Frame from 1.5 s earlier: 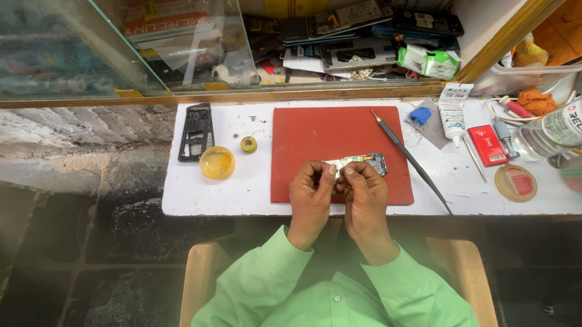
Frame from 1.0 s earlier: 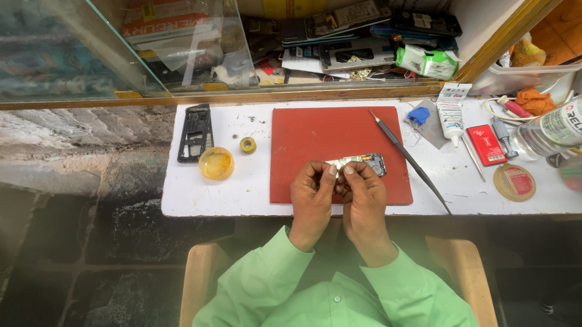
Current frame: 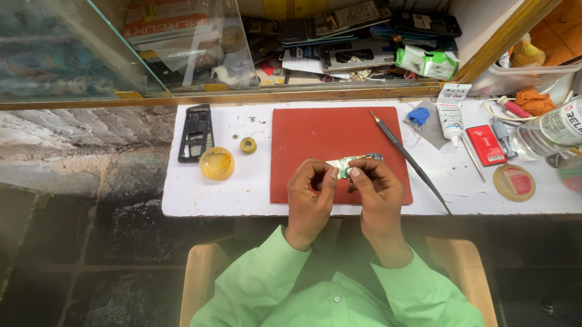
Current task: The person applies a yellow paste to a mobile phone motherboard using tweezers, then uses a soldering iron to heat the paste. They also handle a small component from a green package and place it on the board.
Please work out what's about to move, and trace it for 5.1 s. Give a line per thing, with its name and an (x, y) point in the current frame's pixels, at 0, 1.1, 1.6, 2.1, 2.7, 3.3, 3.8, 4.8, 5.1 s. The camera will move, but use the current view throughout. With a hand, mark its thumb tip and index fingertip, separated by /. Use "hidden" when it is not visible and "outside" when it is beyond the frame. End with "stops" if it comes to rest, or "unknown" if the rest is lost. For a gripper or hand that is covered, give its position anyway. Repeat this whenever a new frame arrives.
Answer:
round tub of yellow paste: (216, 163) (216, 163) (216, 163) (216, 163) (216, 163) (216, 163) (216, 163) (238, 164) (249, 165)
tiny electronic component: (338, 170) (341, 173) (330, 170) (340, 174) (315, 173) (327, 183) hidden hidden hidden
left hand: (336, 169)/(333, 174) (335, 174)/(335, 176) (326, 170)/(324, 172) (335, 176)/(334, 178) (312, 175)/(312, 177) (322, 185)/(321, 187) (251, 179)/(249, 179) (245, 186)/(242, 183) (255, 189)/(252, 186)
right hand: (355, 172)/(352, 168) (350, 175)/(344, 176) (358, 173)/(351, 173) (347, 173)/(342, 177) (366, 173)/(360, 176) (334, 186)/(331, 185) (370, 181)/(367, 178) (471, 165)/(479, 162) (478, 178)/(491, 164)

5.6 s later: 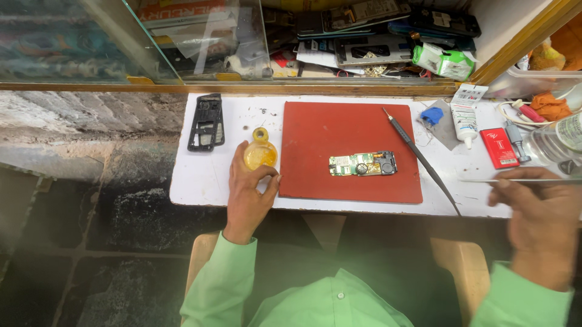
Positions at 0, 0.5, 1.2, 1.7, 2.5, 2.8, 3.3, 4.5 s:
round tub of yellow paste: (260, 156) (260, 156) (238, 154) stops
silver metal tweezers: (514, 181) (284, 165) (347, 158) (365, 171) (375, 191) (368, 185) (367, 186) (362, 193)
left hand: (279, 178)/(276, 175) (275, 180)/(276, 166) (257, 176)/(253, 173) (286, 178)/(281, 177) (326, 192)/(323, 188) stops
right hand: (503, 183)/(504, 182) (274, 159)/(273, 153) (353, 159)/(349, 149) (357, 171)/(359, 161) (361, 195)/(365, 188) (359, 195)/(362, 187) (359, 194)/(361, 187) (356, 197)/(356, 191)

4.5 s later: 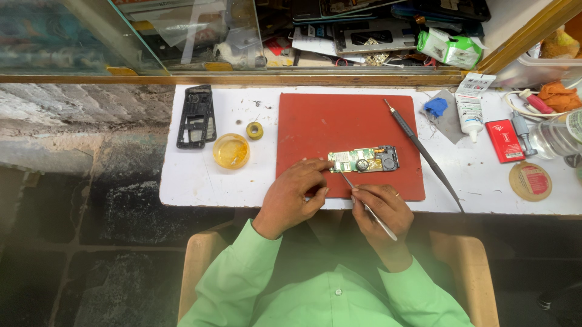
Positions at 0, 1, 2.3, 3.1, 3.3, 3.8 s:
silver metal tweezers: (370, 208) (395, 201) (381, 198) (379, 197) (385, 197) (363, 154)
right hand: (355, 195)/(356, 189) (377, 192)/(377, 184) (365, 192)/(367, 183) (364, 190)/(364, 182) (370, 192)/(370, 185) (355, 156)/(355, 148)

